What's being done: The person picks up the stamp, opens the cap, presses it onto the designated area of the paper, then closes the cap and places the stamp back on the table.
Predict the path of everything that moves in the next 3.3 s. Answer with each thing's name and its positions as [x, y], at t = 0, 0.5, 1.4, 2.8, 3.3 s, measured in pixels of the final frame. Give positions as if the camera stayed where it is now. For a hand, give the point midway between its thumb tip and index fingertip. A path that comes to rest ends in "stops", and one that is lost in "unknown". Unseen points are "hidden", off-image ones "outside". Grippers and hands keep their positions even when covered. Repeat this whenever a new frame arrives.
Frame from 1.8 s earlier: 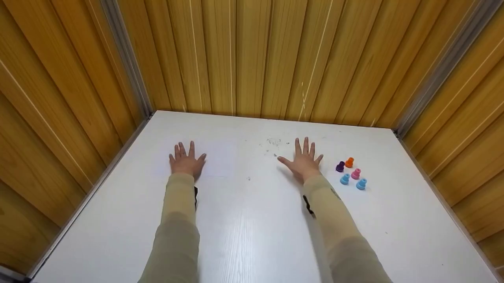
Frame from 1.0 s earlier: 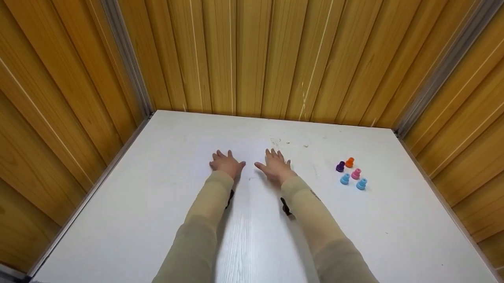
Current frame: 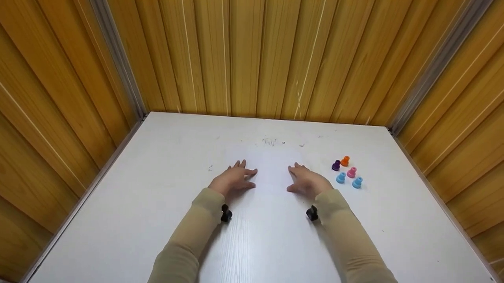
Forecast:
white sheet of paper: [265, 168] [272, 180] [275, 184] stops
light blue stamp: [358, 183] [358, 183] [358, 183] [357, 183] [357, 170]
left hand: [260, 180] [256, 187] [256, 192] stops
right hand: [292, 180] [297, 192] [310, 181] [360, 181] [360, 168]

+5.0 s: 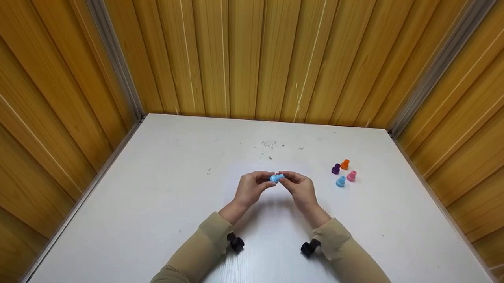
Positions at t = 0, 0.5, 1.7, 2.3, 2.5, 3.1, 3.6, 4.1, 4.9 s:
light blue stamp: [277, 178] [280, 173] [262, 170] [262, 171] [262, 171] [261, 170] [262, 170] [262, 171] [275, 157]
light blue stamp cap: [272, 179] [265, 172] [242, 166] [245, 168] [245, 168] [245, 168] [245, 168] [245, 168] [250, 167]
left hand: [280, 181] [272, 174] [248, 166] [249, 168] [250, 169] [251, 170] [251, 170] [251, 170] [257, 170]
right hand: [283, 178] [284, 174] [264, 173] [264, 174] [264, 175] [264, 174] [265, 175] [264, 175] [277, 158]

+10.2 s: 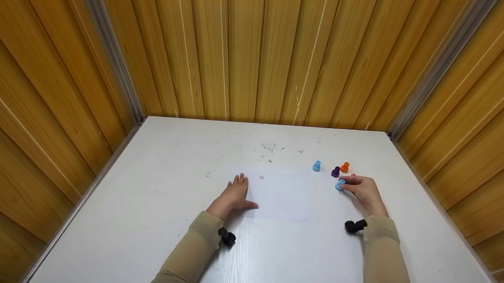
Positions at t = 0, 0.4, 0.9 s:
light blue stamp: [340, 185] [339, 184] [328, 176]
right hand: [344, 184] [344, 184] [333, 175]

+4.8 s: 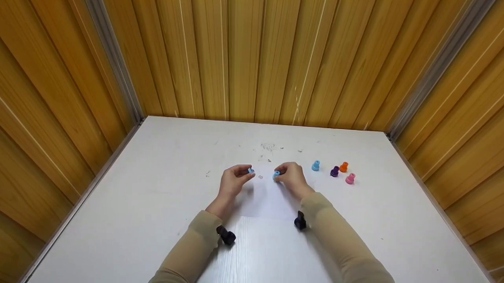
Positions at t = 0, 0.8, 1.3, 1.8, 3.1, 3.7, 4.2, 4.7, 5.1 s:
light blue stamp: [276, 175] [276, 175] [277, 176] [283, 159] [268, 177] [270, 177] [270, 178] [298, 167] [320, 174]
light blue stamp cap: [250, 171] [250, 171] [251, 171] [253, 171] [263, 179] [266, 179] hidden hidden hidden
left hand: [258, 173] [258, 173] [257, 173] [260, 173] [269, 182] [264, 180] [257, 193] unknown
right hand: [279, 178] [279, 179] [279, 179] [287, 161] [272, 178] [274, 177] [274, 178] [303, 167] [324, 175]

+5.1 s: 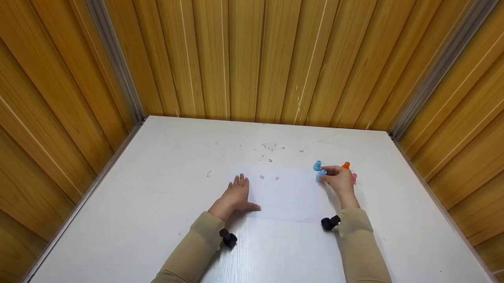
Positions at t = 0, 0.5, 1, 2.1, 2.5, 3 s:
pink stamp: [354, 178] [354, 178] hidden [352, 179] [353, 169] [325, 160]
right hand: [325, 175] [324, 178] [343, 165] [356, 175] [358, 168] [330, 157]

